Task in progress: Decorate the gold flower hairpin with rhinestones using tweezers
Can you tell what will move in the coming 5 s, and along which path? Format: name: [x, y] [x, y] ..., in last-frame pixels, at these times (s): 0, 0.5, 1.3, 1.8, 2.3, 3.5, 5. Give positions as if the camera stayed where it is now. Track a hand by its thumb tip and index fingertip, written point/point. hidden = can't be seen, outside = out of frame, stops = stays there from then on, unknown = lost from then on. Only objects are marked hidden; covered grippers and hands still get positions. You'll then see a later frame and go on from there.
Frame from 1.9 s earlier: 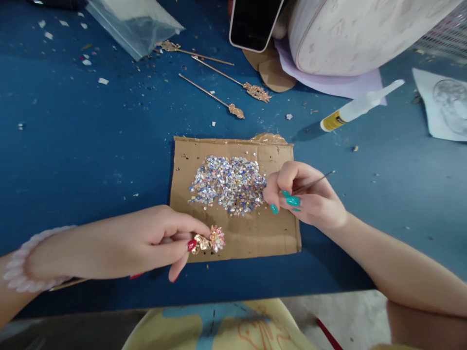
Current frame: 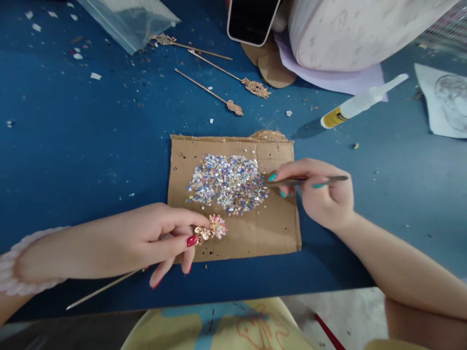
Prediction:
metal tweezers: [303, 181] [287, 187] [280, 185] [290, 201] hidden [279, 179] [272, 184]
left hand: [195, 243]/[221, 229] [196, 243]/[222, 226] [199, 241]/[225, 221] [195, 237]/[225, 217] [207, 235]/[226, 220] [191, 245]/[226, 225] [193, 242]/[231, 220]
right hand: [312, 173]/[271, 181] [263, 192]/[269, 193] [258, 184]/[258, 191] [267, 207]/[266, 208] outside/[335, 348] [258, 176]/[251, 183] [250, 181]/[247, 192]

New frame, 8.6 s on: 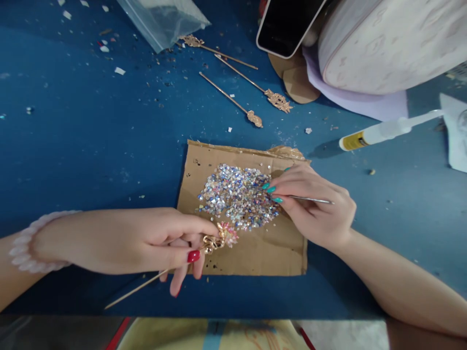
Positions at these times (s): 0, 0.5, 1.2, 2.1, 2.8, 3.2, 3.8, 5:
metal tweezers: [299, 197] [300, 194] [293, 190] [299, 201] [298, 207] [293, 219] [293, 212] [297, 208]
left hand: [197, 252]/[234, 234] [199, 251]/[234, 235] [198, 253]/[233, 234] [199, 254]/[234, 236] [198, 256]/[235, 239] [193, 262]/[238, 244] [192, 260]/[235, 243] [195, 258]/[233, 243]
right hand: [276, 190]/[268, 198] [273, 187]/[266, 196] [270, 185]/[262, 193] [271, 196]/[267, 204] [270, 203]/[264, 210] [267, 214]/[262, 220] [267, 209]/[263, 214] [271, 204]/[267, 212]

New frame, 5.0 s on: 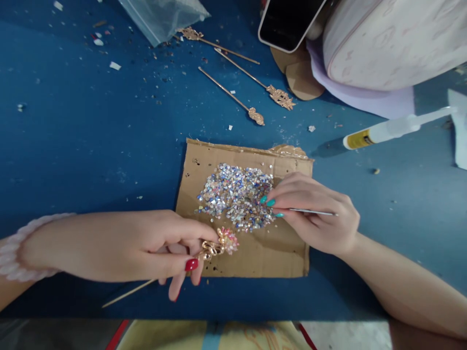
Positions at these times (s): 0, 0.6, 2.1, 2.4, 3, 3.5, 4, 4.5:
metal tweezers: [301, 210] [301, 212] [302, 209] [302, 209] [302, 208] [300, 210] [302, 217] [294, 221]
right hand: [273, 205]/[269, 214] [271, 208]/[270, 216] [273, 207]/[270, 214] [272, 208]/[269, 214] [273, 204]/[270, 211] [272, 206]/[269, 213] [270, 217]/[270, 217] [261, 215]/[259, 220]

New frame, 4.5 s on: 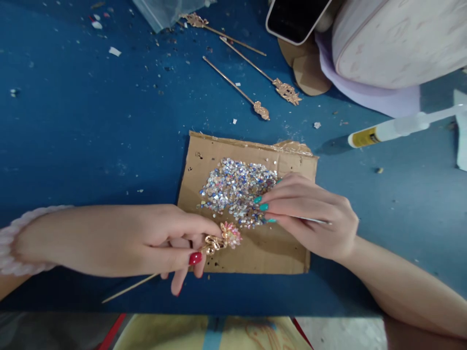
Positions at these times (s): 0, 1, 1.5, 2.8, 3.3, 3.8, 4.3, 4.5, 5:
metal tweezers: [299, 218] [300, 216] [299, 216] [294, 210] [295, 209] [296, 211] [297, 215] [298, 214] [301, 218]

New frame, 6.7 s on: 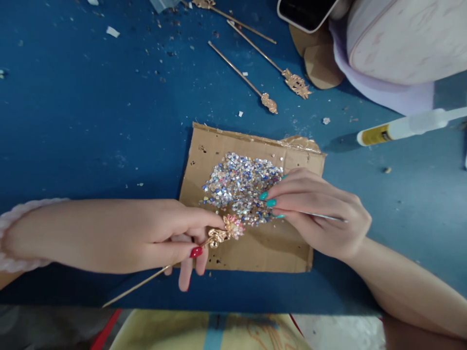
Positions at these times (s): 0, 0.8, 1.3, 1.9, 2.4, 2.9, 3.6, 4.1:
gold hairpin with pink flower: [216, 236] [210, 249] [209, 235] [210, 233] [210, 228] [211, 222] stops
metal tweezers: [308, 214] [311, 211] [303, 202] [307, 193] [311, 192] [310, 189] [312, 193] [318, 211]
left hand: [198, 245]/[239, 221] [189, 261]/[236, 236] [204, 260]/[234, 213] [202, 256]/[232, 218] [207, 249]/[235, 209] [212, 236]/[233, 197] [210, 240]/[235, 197] [207, 232]/[233, 189]
right hand: [270, 206]/[268, 213] [272, 215]/[271, 211] [274, 203]/[273, 201] [282, 184]/[275, 193] [283, 184]/[277, 193] [285, 182]/[277, 192] [280, 184]/[279, 192] [283, 207]/[279, 211]

